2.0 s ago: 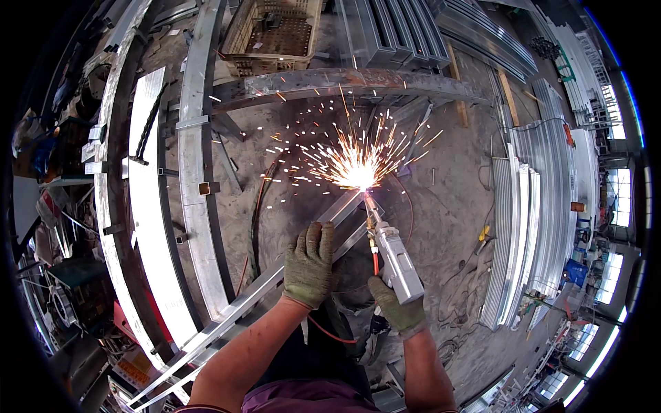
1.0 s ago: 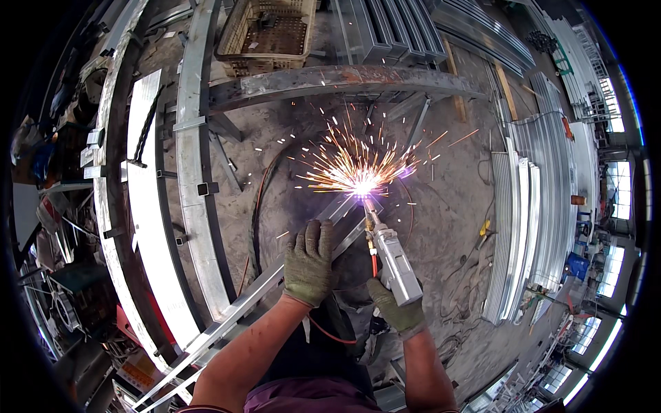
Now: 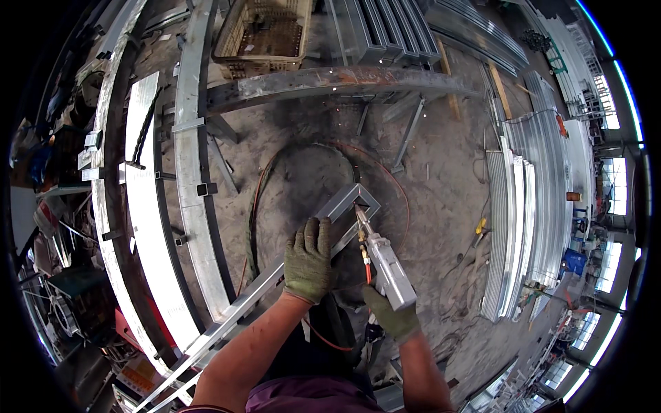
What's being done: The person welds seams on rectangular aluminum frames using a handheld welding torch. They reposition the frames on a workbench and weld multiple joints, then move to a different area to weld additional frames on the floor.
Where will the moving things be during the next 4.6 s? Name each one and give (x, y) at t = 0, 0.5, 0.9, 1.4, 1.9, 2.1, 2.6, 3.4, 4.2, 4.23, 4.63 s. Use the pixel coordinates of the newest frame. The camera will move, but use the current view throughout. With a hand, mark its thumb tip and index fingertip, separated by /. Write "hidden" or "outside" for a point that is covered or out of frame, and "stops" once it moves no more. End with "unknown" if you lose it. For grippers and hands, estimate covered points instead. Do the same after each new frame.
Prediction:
handheld silver welding torch: (386, 266) (461, 226) (440, 203) (441, 188) (442, 177) (437, 173) (432, 175) (435, 182) stops
long rectangular aluminum frame: (258, 293) (259, 307) (251, 315) (251, 315) stops
left hand: (343, 254)/(323, 219) (339, 252)/(318, 219) (283, 261)/(267, 257) (290, 256)/(272, 257) (260, 258)/(253, 267) stops
right hand: (366, 291)/(372, 286) (442, 261)/(445, 253) (448, 231)/(441, 213) (457, 214)/(447, 201) (459, 188)/(448, 183) (455, 185)/(448, 181) (453, 191)/(442, 185) (454, 199)/(445, 192) stops

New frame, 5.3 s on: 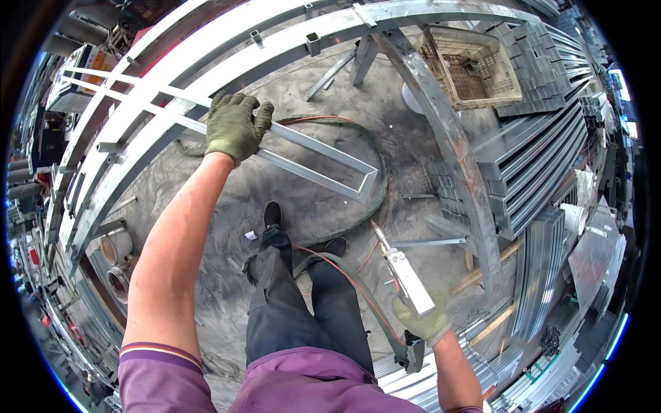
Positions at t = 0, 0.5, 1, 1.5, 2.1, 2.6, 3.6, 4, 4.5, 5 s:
handheld silver welding torch: (405, 276) (401, 275) (401, 268) (403, 267) (403, 270) (397, 275) (350, 292) (341, 295) (345, 294) (350, 287)
long rectangular aluminum frame: (207, 117) (207, 118) (207, 118) (207, 118) (208, 117) (206, 116) (221, 45) (234, 118) (232, 127) (227, 122)
left hand: (270, 108)/(254, 108) (268, 108)/(254, 109) (271, 109)/(255, 110) (270, 110)/(255, 110) (272, 109)/(256, 110) (271, 108)/(256, 113) (187, 125)/(211, 53) (244, 172)/(263, 112) (247, 173)/(260, 120) (254, 169)/(265, 116)
right hand: (396, 304)/(401, 294) (390, 301)/(394, 291) (388, 297)/(392, 283) (392, 296)/(396, 282) (393, 300)/(395, 284) (388, 299)/(390, 288) (327, 300)/(336, 297) (321, 301)/(331, 299) (327, 300)/(337, 300) (335, 294)/(345, 293)

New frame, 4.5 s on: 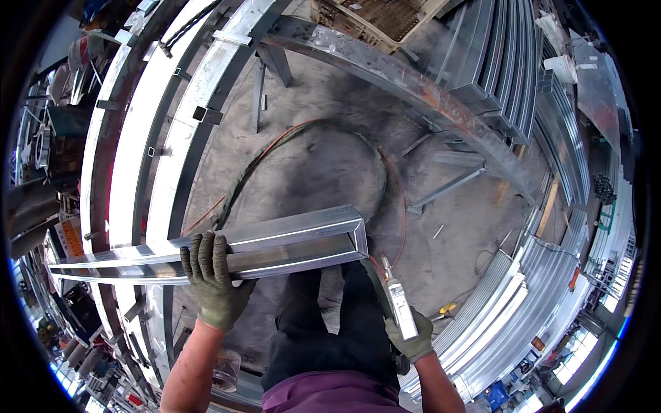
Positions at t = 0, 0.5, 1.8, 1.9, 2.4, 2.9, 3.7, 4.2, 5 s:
handheld silver welding torch: (400, 306) (401, 301) (404, 285) (403, 283) (408, 259) (409, 251) (414, 242) (404, 242) (402, 264)
long rectangular aluminum frame: (205, 256) (195, 254) (174, 199) (174, 201) (176, 219) (184, 223) (187, 226) (184, 229) (156, 240)
left hand: (249, 275)/(220, 237) (252, 269)/(221, 228) (229, 203)/(208, 158) (229, 201)/(207, 158) (218, 173)/(210, 188) (222, 167)/(218, 191) (233, 170)/(225, 195) stops
right hand: (388, 321)/(396, 314) (391, 316)/(400, 309) (384, 307)/(389, 300) (383, 304)/(389, 297) (383, 279)/(389, 272) (385, 277)/(390, 269) (384, 270)/(391, 260) (376, 272)/(383, 263) (372, 291)/(382, 282)

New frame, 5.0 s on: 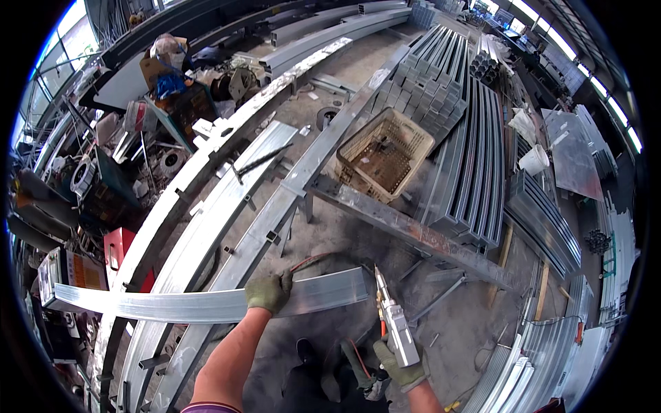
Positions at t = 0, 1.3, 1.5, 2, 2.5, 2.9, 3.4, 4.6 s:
handheld silver welding torch: (396, 326) (427, 343) (405, 341) (387, 345) (386, 329) (416, 316) (385, 330) (373, 327)
long rectangular aluminum frame: (212, 307) (241, 305) (240, 304) (240, 304) (240, 304) (236, 304) (237, 312) (232, 312)
left hand: (289, 274)/(277, 289) (298, 306)/(293, 283) (334, 369)/(339, 340) (363, 392)/(360, 376) (361, 379)/(359, 366) (308, 324)/(308, 295) (274, 290)/(262, 297) (271, 288)/(261, 296)
right hand: (377, 344)/(384, 340) (394, 349)/(404, 342) (382, 347)/(390, 343) (358, 356)/(368, 351) (362, 346)/(376, 329) (390, 333)/(394, 328) (372, 353)/(387, 335) (361, 354)/(377, 334)

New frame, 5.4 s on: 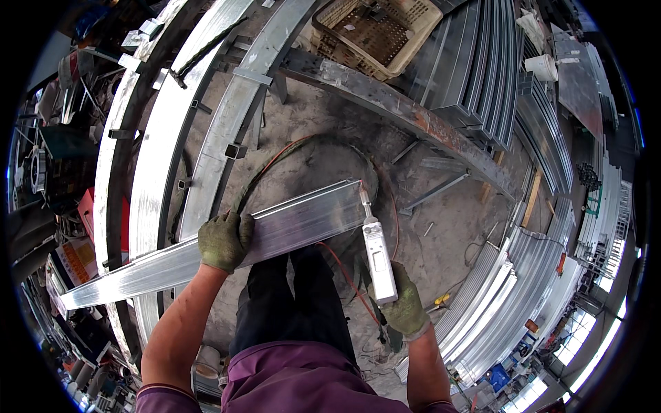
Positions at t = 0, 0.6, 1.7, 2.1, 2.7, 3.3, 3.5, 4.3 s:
right hand: (369, 288)/(380, 259) (367, 285)/(375, 258) (365, 290)/(376, 261) (366, 290)/(375, 265) (365, 294)/(376, 265) (369, 295)/(376, 271) (367, 296)/(378, 267) (371, 297)/(377, 274)

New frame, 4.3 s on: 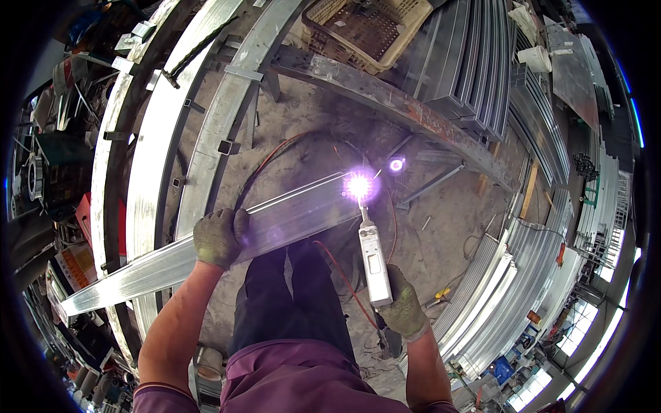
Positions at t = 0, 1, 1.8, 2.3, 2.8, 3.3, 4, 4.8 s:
handheld silver welding torch: (372, 258) (372, 262) (372, 265) (372, 267) (373, 269) (373, 270) (373, 274) (374, 277)
right hand: (369, 290)/(375, 266) (362, 296)/(374, 266) (363, 298)/(376, 273) (363, 300)/(375, 274) (363, 302)/(376, 275) (361, 305)/(375, 276) (363, 307)/(376, 279) (365, 310)/(377, 281)

